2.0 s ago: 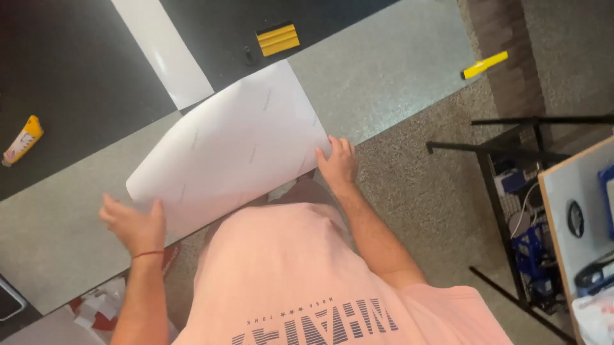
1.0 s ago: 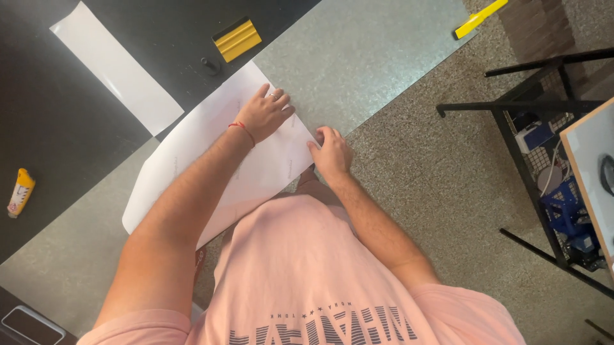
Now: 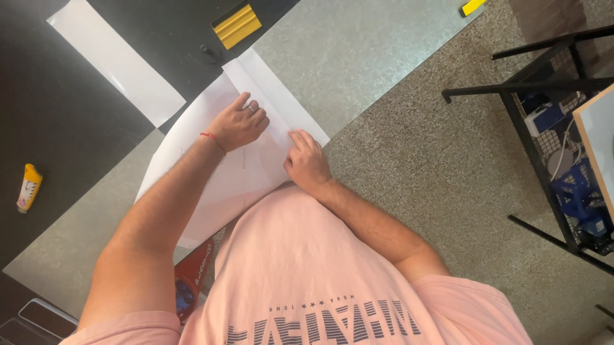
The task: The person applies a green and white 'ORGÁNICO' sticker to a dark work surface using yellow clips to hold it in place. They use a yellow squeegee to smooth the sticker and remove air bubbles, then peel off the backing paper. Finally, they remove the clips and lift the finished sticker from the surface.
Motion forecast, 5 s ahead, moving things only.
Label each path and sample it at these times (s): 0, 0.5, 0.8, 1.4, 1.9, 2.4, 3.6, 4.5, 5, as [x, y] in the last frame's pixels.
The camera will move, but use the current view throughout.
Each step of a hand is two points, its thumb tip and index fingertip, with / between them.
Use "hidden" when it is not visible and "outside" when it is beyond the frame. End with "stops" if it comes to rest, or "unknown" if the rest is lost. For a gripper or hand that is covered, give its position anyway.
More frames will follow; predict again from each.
green and white ORGÁNICO sticker with backing paper: [235, 158] [223, 155] [215, 153] [188, 178] [212, 183] [295, 147] [367, 28] stops
yellow squeegee: [236, 25] [236, 25] [236, 25] [236, 25] [236, 25] [236, 25] [245, 21] [274, 117] [265, 81]
left hand: [256, 116]/[254, 125] [225, 152]/[223, 160] [218, 161]/[218, 166] [129, 214]/[107, 208] [167, 179]/[103, 125] [298, 77]/outside [243, 25]/[233, 3] [279, 100]/[264, 96] [265, 80]/[258, 75]
right hand: [290, 158]/[294, 159] [261, 186]/[268, 182] [236, 166]/[225, 132] [234, 158]/[210, 132] [253, 146]/[213, 114] [342, 101]/outside outside outside outside

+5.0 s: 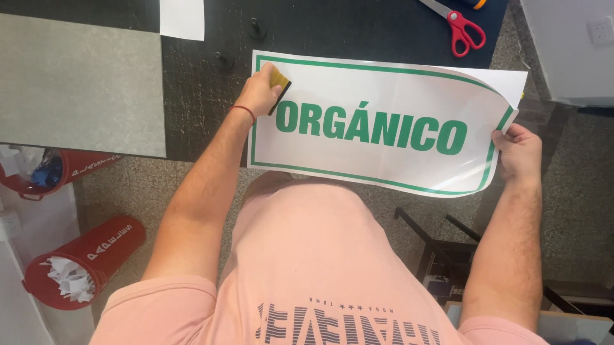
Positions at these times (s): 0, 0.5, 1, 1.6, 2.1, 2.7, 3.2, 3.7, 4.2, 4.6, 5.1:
yellow squeegee: [278, 86] [277, 83] [288, 148] [266, 147] [285, 96] [306, 44] [301, 85] [308, 164] [280, 155] [308, 118] [323, 70]
left hand: [278, 86]/[276, 77] [278, 86]/[268, 80] [284, 149]/[282, 145] [268, 153]/[274, 145] [285, 106]/[292, 90] [292, 45]/[296, 52] [303, 88]/[292, 85] [305, 166]/[299, 165] [279, 157]/[285, 152] [307, 119]/[315, 110] [315, 71]/[323, 64]
right hand: [492, 132]/[494, 122] [490, 132]/[493, 121] [488, 130]/[489, 121] [488, 130]/[490, 122] [487, 134]/[490, 124] [484, 133]/[485, 124] [483, 132]/[484, 122] [481, 130]/[482, 121] [480, 131]/[482, 121] [475, 130]/[476, 122] [474, 130]/[475, 123]

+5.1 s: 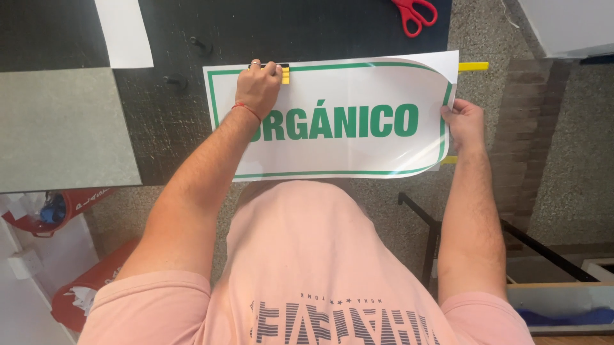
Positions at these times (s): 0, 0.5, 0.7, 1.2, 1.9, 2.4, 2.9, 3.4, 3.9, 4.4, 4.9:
yellow squeegee: [277, 74] [252, 72] [275, 96] [298, 167] [278, 146] [292, 76] [274, 54] [308, 143] [318, 172] [284, 157] [315, 81]
left hand: [270, 76]/[276, 67] [256, 69]/[246, 69] [279, 102]/[266, 98] [296, 168]/[293, 167] [277, 152]/[285, 145] [294, 80]/[297, 77] [279, 62]/[269, 59] [308, 148]/[297, 143] [312, 174]/[309, 174] [280, 161]/[288, 153] [316, 79]/[314, 79]

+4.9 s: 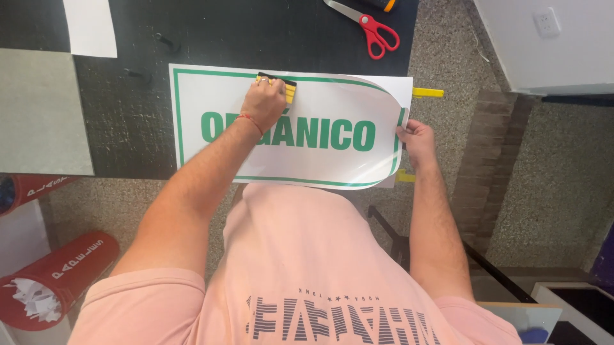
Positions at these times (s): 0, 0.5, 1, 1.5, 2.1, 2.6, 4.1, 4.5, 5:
yellow squeegee: [279, 88] [273, 48] [287, 142] [281, 171] [291, 164] [242, 136] [262, 93] [297, 86] [289, 88]
left hand: [280, 86]/[279, 86] [271, 57]/[265, 59] [283, 147]/[277, 143] [282, 176]/[273, 176] [297, 163]/[281, 167] [247, 132]/[232, 143] [272, 88]/[256, 101] [309, 83]/[289, 91] [299, 84]/[280, 95]

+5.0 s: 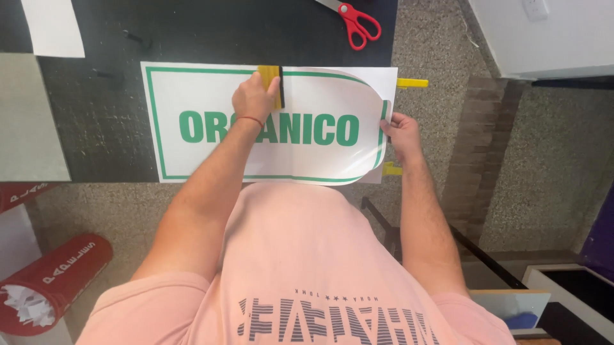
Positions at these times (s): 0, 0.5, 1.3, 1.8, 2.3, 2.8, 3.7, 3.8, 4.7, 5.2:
green and white ORGÁNICO sticker with backing paper: [271, 124] [273, 123] [273, 124] [273, 123] [276, 123] [275, 125] [226, 128] [225, 128] [235, 130] [272, 124]
yellow squeegee: [271, 83] [250, 99] [280, 164] [272, 165] [283, 167] [205, 142] [222, 183] [219, 183] [274, 194] [266, 197]
yellow clamp: [392, 170] [392, 170] [392, 170] [392, 170] [392, 170] [392, 170] [392, 170] [392, 170] [383, 170] [368, 208]
left hand: [281, 79]/[262, 91] [258, 92]/[243, 103] [287, 160]/[269, 169] [279, 162]/[262, 173] [289, 163]/[271, 177] [211, 142]/[198, 152] [247, 141]/[239, 152] [236, 139]/[226, 153] [288, 151]/[279, 155] [268, 175]/[274, 170]
right hand: [377, 121]/[378, 114] [380, 121]/[381, 114] [377, 124]/[378, 119] [377, 125]/[378, 119] [378, 125]/[379, 118] [375, 126]/[378, 119] [351, 159]/[349, 148] [376, 167]/[379, 146] [392, 177]/[387, 165] [370, 217]/[376, 202]

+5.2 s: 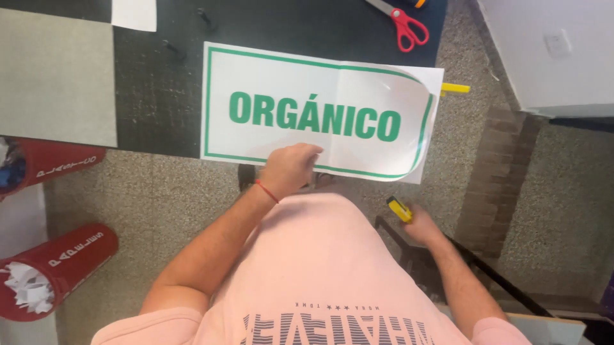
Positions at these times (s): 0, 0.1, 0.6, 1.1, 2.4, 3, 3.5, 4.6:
green and white ORGÁNICO sticker with backing paper: [319, 113] [319, 113] [319, 113] [319, 113] [302, 119] [324, 113] [306, 113] [339, 119]
yellow squeegee: [309, 179] [214, 178] [154, 173] [160, 174] [360, 171] [366, 180] [355, 176] [360, 169]
yellow clamp: [399, 210] [362, 214] [215, 178] [219, 156] [232, 169] stops
left hand: [314, 158]/[319, 153] [260, 158]/[266, 152] [199, 165]/[210, 159] [203, 167]/[214, 158] [382, 142]/[389, 133] [407, 149]/[383, 135] [375, 145]/[375, 121] [404, 147]/[405, 118]
right hand: [397, 222]/[403, 209] [362, 226]/[365, 213] [227, 191]/[241, 193] [228, 169]/[234, 176] [428, 128]/[428, 125] [402, 127]/[413, 117] [391, 141]/[384, 116] [479, 133]/[480, 115]

